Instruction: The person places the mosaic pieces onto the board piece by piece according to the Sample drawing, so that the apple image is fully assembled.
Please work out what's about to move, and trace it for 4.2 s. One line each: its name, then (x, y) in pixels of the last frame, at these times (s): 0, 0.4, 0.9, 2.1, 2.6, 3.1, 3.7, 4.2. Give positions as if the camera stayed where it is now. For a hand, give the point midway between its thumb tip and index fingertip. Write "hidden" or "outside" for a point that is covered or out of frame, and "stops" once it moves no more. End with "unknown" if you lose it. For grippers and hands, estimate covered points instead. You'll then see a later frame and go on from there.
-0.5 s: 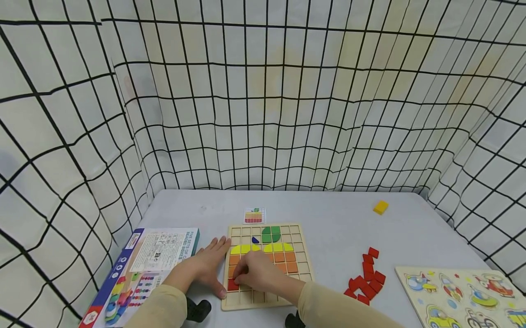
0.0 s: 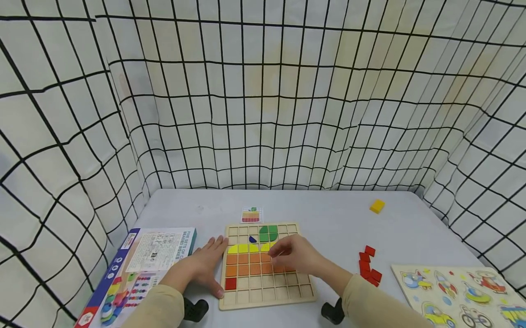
red square tile: (370, 251) (370, 251) (370, 251) (363, 239) (295, 247) (252, 273) (242, 283) (242, 283)
right hand: (260, 258) (309, 252) (355, 242) (352, 239) (287, 243) (243, 267) (234, 278) (233, 279)

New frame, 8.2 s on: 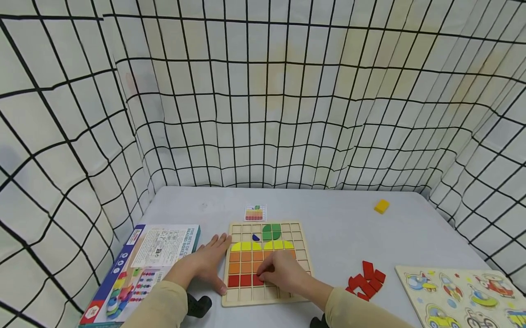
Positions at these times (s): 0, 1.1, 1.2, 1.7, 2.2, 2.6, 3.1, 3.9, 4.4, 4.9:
red square tile: (380, 276) (380, 276) (379, 276) (378, 271) (367, 260) (310, 261) (273, 277) stops
right hand: (248, 276) (360, 263) (363, 266) (367, 269) (354, 260) (300, 257) (263, 272) (260, 275) (284, 259) (347, 262)

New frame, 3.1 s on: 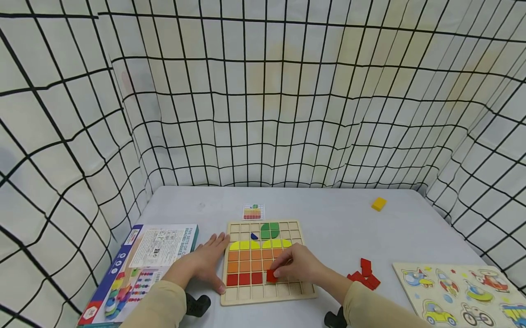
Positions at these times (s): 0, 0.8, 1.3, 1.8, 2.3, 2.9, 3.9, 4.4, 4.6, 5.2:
red square tile: (366, 263) (366, 263) (366, 263) (365, 263) (365, 264) (346, 253) (281, 275) stops
right hand: (262, 270) (258, 274) (283, 257) (345, 260) (351, 261) (334, 253) (270, 271) (273, 269) (296, 261) (343, 274)

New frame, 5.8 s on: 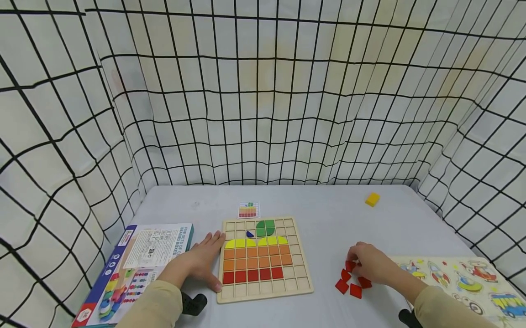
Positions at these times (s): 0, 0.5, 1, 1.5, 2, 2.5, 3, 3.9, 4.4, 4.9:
red square tile: (350, 266) (332, 254) (291, 266) (289, 271) stops
red quarter-circle tile: (345, 275) (345, 275) (345, 275) (345, 275) (345, 275) (345, 275) (345, 275) (342, 272) (336, 265) (273, 271)
right hand: (338, 266) (321, 254) (282, 262) (279, 267) (280, 266) (317, 253) (349, 260) (331, 271) (322, 268) (262, 268)

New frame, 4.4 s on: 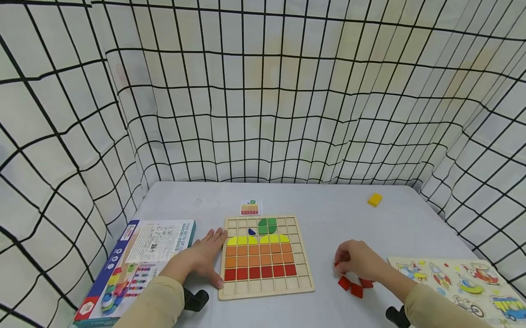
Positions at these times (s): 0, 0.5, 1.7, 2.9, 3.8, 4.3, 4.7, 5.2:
red quarter-circle tile: (338, 264) (275, 269) (230, 287) stops
red square tile: (344, 283) (344, 283) (344, 283) (344, 283) (342, 282) (330, 273) (284, 269) (246, 285)
right hand: (324, 267) (263, 266) (220, 283) (281, 263) (331, 281) (318, 272) (274, 266) (236, 280)

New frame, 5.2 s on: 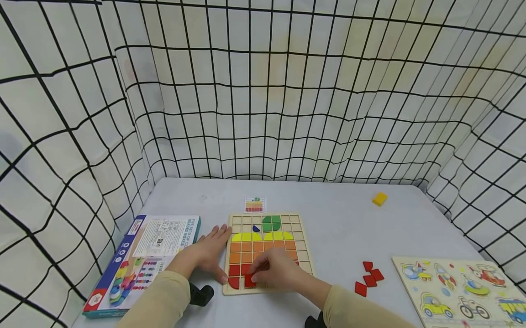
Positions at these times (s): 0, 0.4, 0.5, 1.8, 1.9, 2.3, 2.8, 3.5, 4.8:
red square tile: (361, 289) (361, 289) (361, 289) (360, 288) (359, 288) (359, 290) (342, 280) (268, 280) (259, 282)
right hand: (240, 276) (235, 278) (236, 279) (344, 282) (347, 285) (347, 288) (331, 278) (259, 277) (282, 267)

